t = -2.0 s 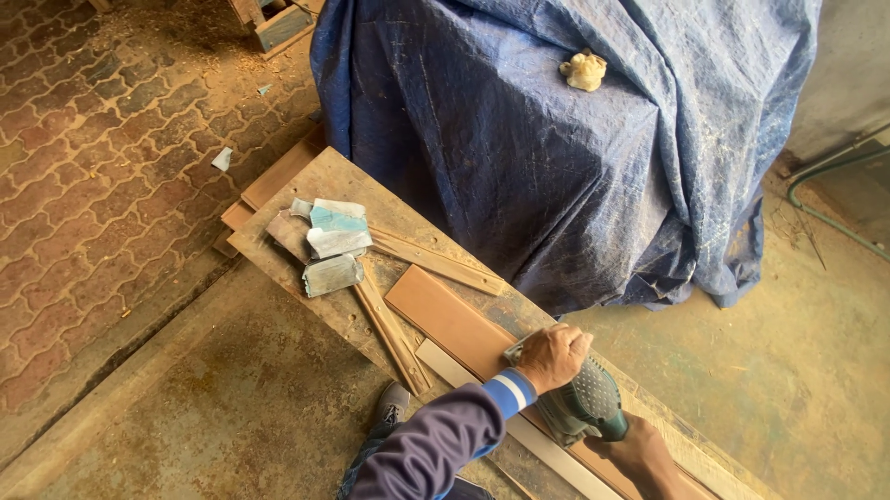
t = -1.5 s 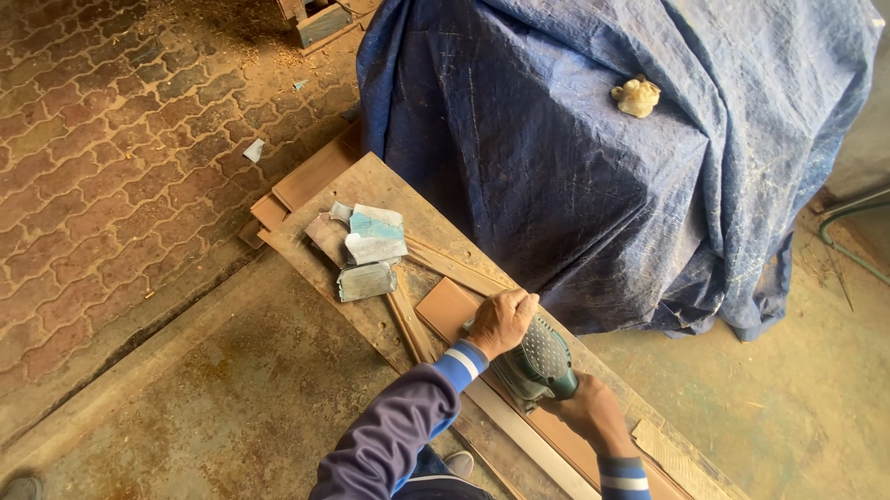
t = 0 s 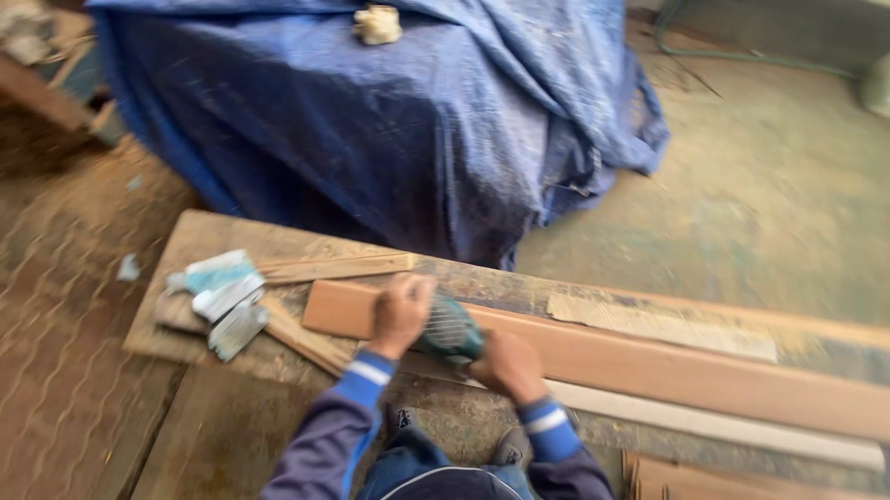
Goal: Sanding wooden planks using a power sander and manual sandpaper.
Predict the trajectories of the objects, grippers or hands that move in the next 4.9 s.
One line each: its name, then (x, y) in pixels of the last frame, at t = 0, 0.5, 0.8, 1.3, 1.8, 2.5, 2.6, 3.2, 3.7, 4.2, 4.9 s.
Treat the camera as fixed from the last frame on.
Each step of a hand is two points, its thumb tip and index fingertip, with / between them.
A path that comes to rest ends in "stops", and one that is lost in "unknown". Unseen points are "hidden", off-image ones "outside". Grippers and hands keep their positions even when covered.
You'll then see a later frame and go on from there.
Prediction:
green power sander: (446, 331) (619, 351) (691, 373) (668, 361) (584, 339) (457, 341) (458, 342) (629, 367) (799, 414) (783, 402) (681, 387)
left hand: (429, 281)/(427, 283) (627, 292)/(607, 295) (718, 329)/(682, 314) (688, 319)/(656, 307) (588, 295)/(564, 287) (440, 295)/(432, 301) (445, 300)/(438, 305) (625, 319)/(610, 321) (830, 371)/(786, 357) (805, 362)/(763, 343) (688, 351)/(656, 340)
right hand: (468, 363)/(479, 339) (630, 380)/(640, 375) (697, 403)/(712, 405) (675, 390)/(691, 394) (597, 365)/(605, 351) (467, 370)/(480, 349) (472, 374)/(482, 353) (636, 402)/(648, 386) (800, 442)/(810, 442) (794, 434)/(800, 428) (693, 421)/(695, 397)

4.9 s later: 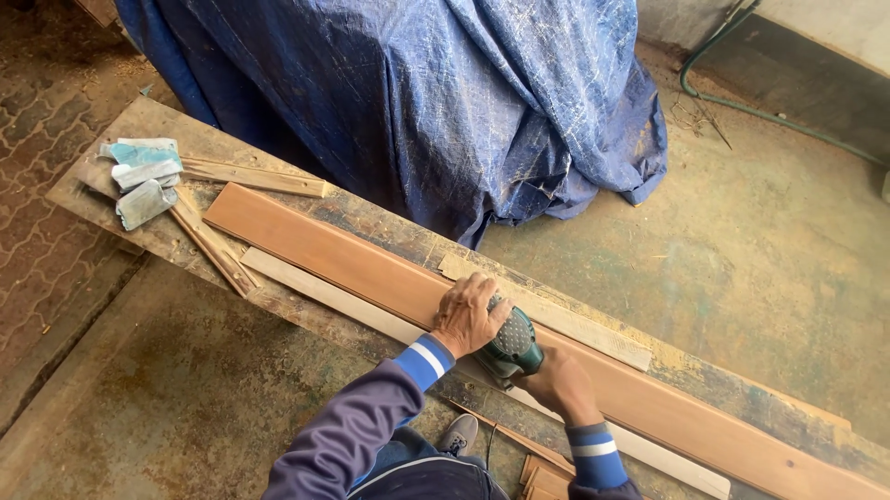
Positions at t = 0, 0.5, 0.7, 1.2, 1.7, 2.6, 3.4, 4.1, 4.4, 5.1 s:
green power sander: (508, 342) (573, 378) (548, 366) (440, 308) (487, 321) (591, 383) (522, 345) (688, 440) (760, 474) (748, 480)
left hand: (513, 302)/(496, 292) (571, 343)/(549, 337) (542, 328)/(524, 325) (422, 260)/(419, 273) (484, 265)/(480, 267) (612, 359)/(604, 322) (529, 321)/(534, 292) (703, 411)/(691, 372) (789, 451)/(774, 410) (772, 468)/(765, 426)
right hand: (510, 377)/(528, 360) (591, 415)/(595, 390) (568, 401)/(576, 380) (449, 342)/(468, 320) (485, 352)/(504, 337) (583, 416)/(598, 428) (520, 383)/(541, 380) (674, 472)/(690, 463) outside outside

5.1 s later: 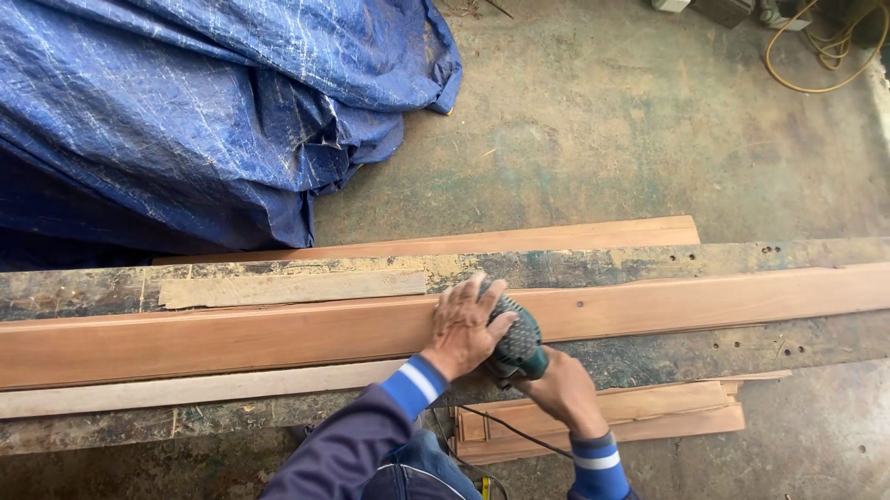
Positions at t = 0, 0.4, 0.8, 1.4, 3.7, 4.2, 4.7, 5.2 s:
green power sander: (512, 337) (473, 351) (550, 332) (628, 312) hidden hidden hidden hidden
left hand: (514, 319)/(503, 282) (467, 325)/(453, 288) (555, 321)/(545, 273) (439, 328)/(417, 291) (32, 454)/outside outside outside outside
right hand: (513, 376)/(531, 367) (482, 384)/(499, 366) (544, 361)/(562, 358) (623, 349)/(638, 364) unknown

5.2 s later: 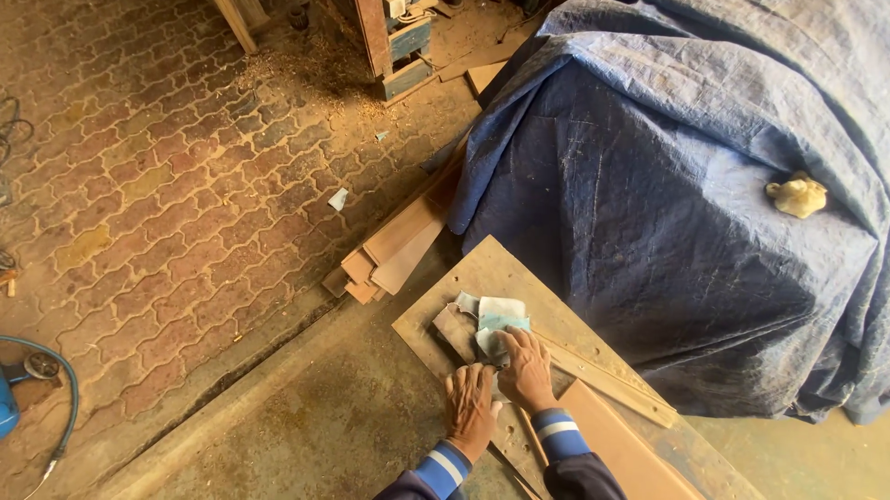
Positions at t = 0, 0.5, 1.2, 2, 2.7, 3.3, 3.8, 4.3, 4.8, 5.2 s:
grey folded sandpaper: (487, 385) (501, 388) (593, 471) outside outside outside stops
teal and white sandpaper: (502, 318) (507, 319) outside outside outside outside outside outside outside outside
left hand: (499, 403)/(490, 370) (498, 403)/(490, 377) (594, 475)/(580, 466) outside outside outside outside outside stops
right hand: (507, 367)/(498, 333) (521, 345)/(515, 332) outside outside outside outside outside outside outside outside

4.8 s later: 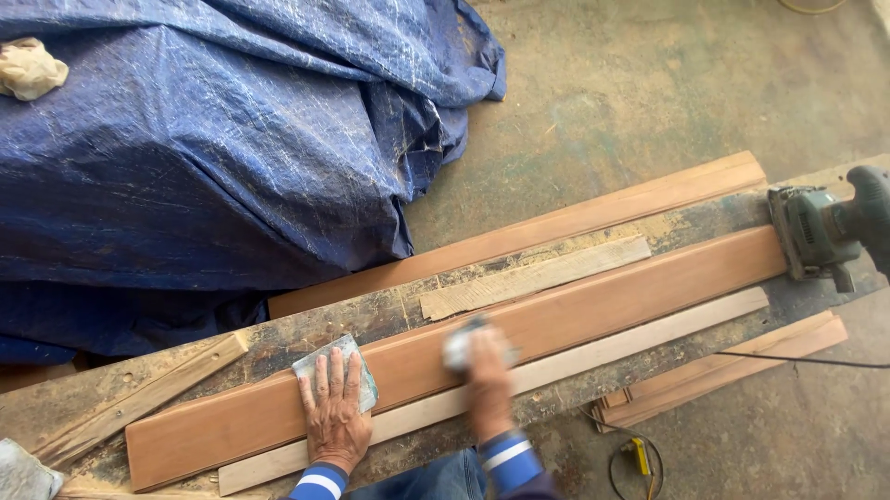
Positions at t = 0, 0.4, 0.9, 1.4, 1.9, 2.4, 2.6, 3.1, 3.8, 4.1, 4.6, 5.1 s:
grey folded sandpaper: (335, 376) (334, 378) (333, 376) (331, 376) (331, 379) (331, 379) (329, 382) (333, 392) (334, 393) (329, 397) (259, 416) (255, 414)
teal and white sandpaper: (469, 346) (522, 316) (503, 323) (492, 323) (504, 343) (568, 322) (423, 390) (465, 360) (423, 376) (617, 319) (384, 392) (365, 417)
left hand: (363, 400)/(353, 352) (362, 402)/(351, 353) (359, 402)/(351, 353) (358, 400)/(348, 352) (356, 401)/(347, 354) (357, 402)/(348, 354) (359, 398)/(348, 357) (367, 395)/(340, 363) (371, 396)/(339, 364) (367, 403)/(338, 370) (267, 447)/(282, 397) (264, 445)/(279, 391)
right hand: (473, 357)/(478, 333) (522, 323)/(531, 305) (506, 328)/(511, 310) (498, 332)/(500, 311) (500, 347)/(515, 330) (578, 339)/(575, 313) (451, 387)/(428, 365) (487, 363)/(460, 348) (438, 383)/(407, 371) (631, 336)/(615, 312) (400, 402)/(376, 380) (382, 422)/(368, 398)

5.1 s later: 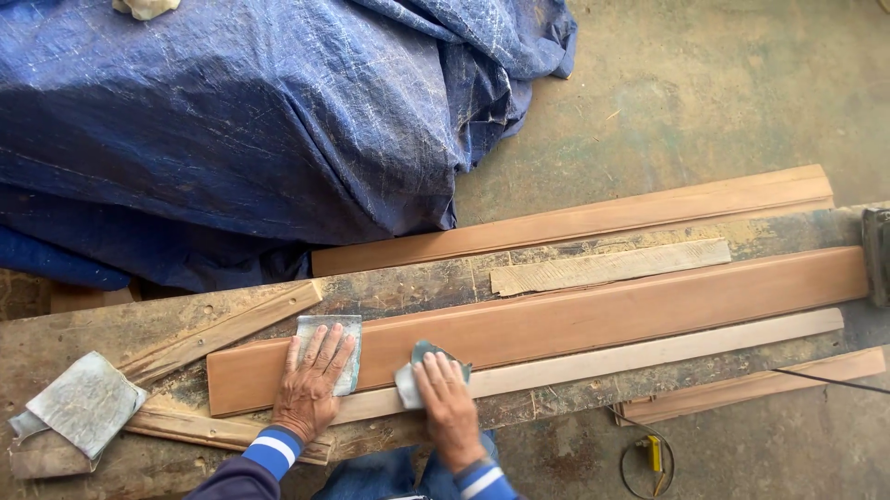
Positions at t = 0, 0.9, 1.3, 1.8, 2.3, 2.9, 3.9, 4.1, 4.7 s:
teal and white sandpaper: (428, 374) (492, 344) (574, 310) (579, 309) (582, 319) (567, 344) (586, 306) (409, 357) (385, 363)
right hand: (443, 381)/(434, 356) (483, 358)/(501, 332) (574, 322)/(573, 299) (557, 318)/(563, 304) (587, 332)/(586, 311) (567, 354)/(572, 340) (587, 314)/(587, 299) (439, 362)/(426, 336) (408, 370)/(388, 350)

